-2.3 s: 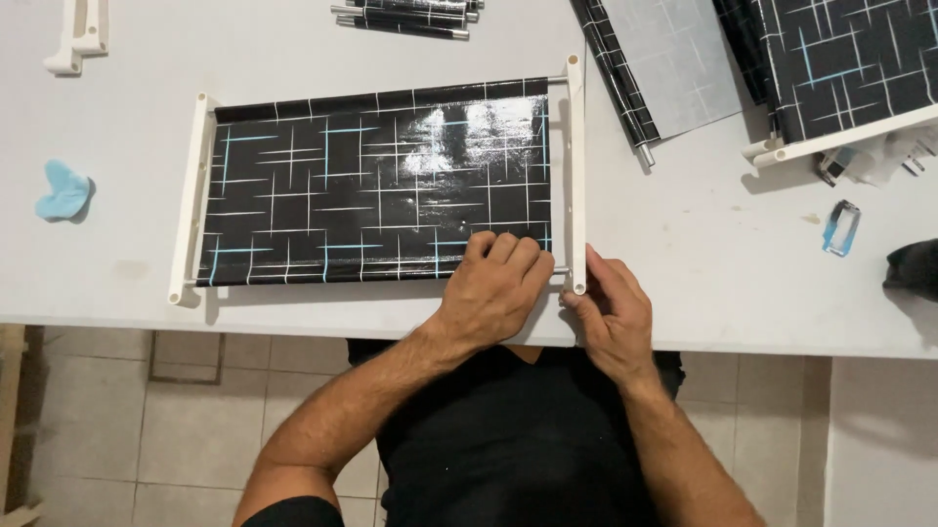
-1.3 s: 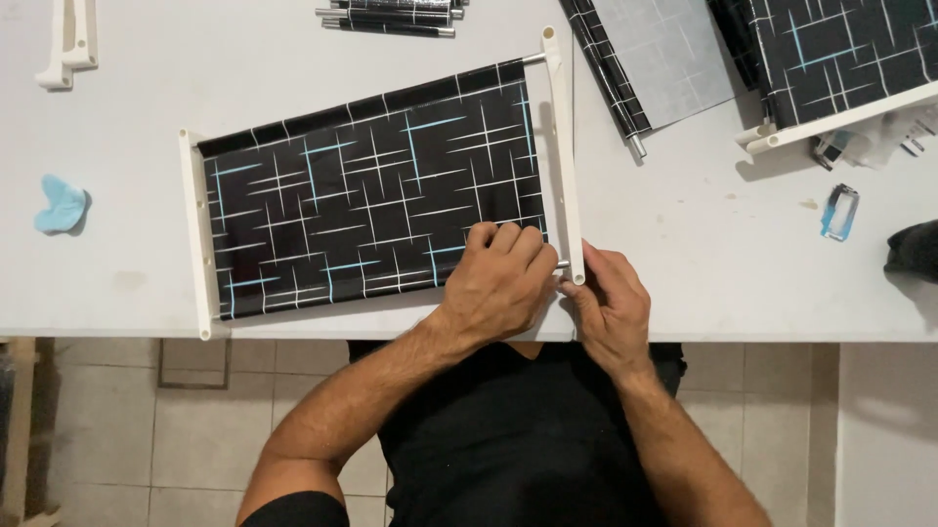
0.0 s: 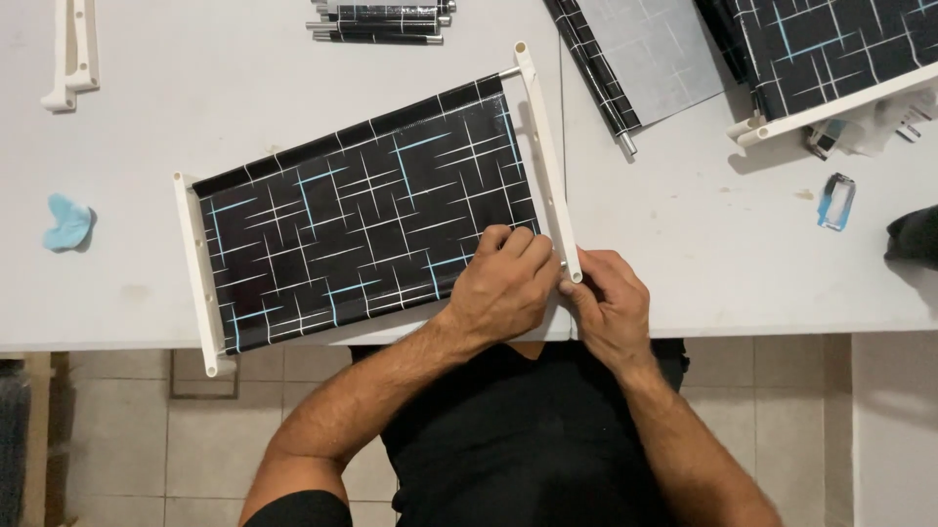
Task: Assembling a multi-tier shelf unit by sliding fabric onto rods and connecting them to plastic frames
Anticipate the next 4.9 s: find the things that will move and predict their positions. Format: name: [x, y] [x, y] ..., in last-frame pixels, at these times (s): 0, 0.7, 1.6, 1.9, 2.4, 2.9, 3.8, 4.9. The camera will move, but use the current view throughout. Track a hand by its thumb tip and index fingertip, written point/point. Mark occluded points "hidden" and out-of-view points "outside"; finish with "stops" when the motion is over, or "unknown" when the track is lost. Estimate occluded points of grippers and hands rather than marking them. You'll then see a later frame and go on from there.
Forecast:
black patterned fabric shelf with white end frames: [369, 208] [375, 198] [461, 215] [493, 195] [497, 196] [511, 187] [501, 303] [529, 283]
left hand: [555, 267]/[543, 264] [562, 270]/[545, 264] [262, 274]/[260, 258] [270, 258]/[304, 225] [290, 255]/[322, 216] [315, 256]/[324, 248] [139, 294]/[238, 259] [227, 255]/[337, 238]
right hand: [557, 277]/[565, 248] [561, 277]/[567, 253] [638, 230]/[638, 246] [696, 231]/[675, 206] [694, 238]/[670, 229] [712, 221]/[693, 193] [841, 300]/[857, 193] [926, 252]/[765, 206]

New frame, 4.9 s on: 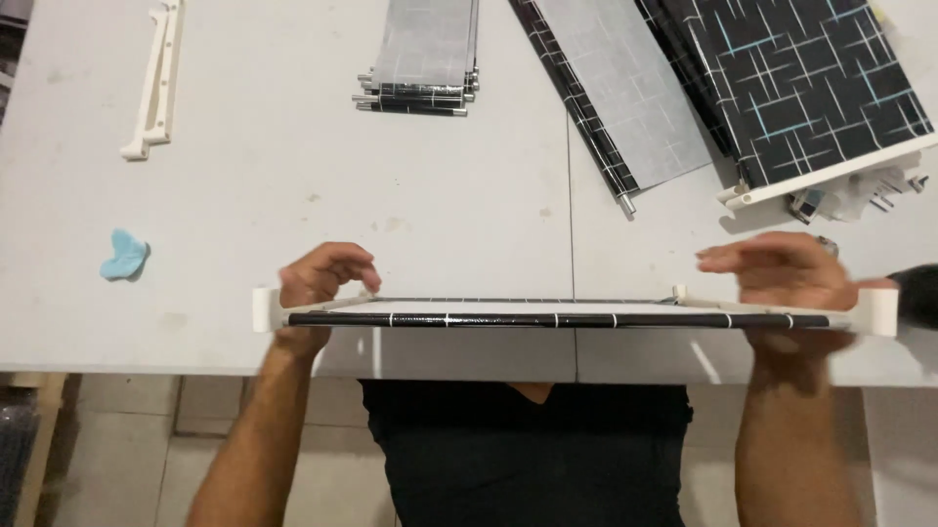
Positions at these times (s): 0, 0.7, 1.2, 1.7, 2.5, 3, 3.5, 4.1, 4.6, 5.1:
black patterned fabric shelf with white end frames: [542, 310] [556, 334] [527, 266] [521, 200] [556, 101] [567, 101] [581, 94] [564, 71] [530, 57] [712, 23]
left hand: [278, 274]/[369, 265] [350, 285]/[406, 276] [296, 256]/[341, 253] [217, 261]/[319, 210] [456, 212]/[444, 208] [476, 244]/[469, 245] [478, 247]/[468, 246] [472, 234]/[466, 241] [535, 240]/[536, 239] [562, 250]/[558, 223]
right hand: [893, 294]/[752, 250] [784, 285]/[681, 260] [762, 252]/[680, 241] [703, 267]/[699, 264] [640, 238]/[688, 193] [616, 233]/[623, 233] [617, 236]/[621, 237] [603, 239]/[639, 197] [595, 261]/[610, 222] [766, 201]/[787, 171]

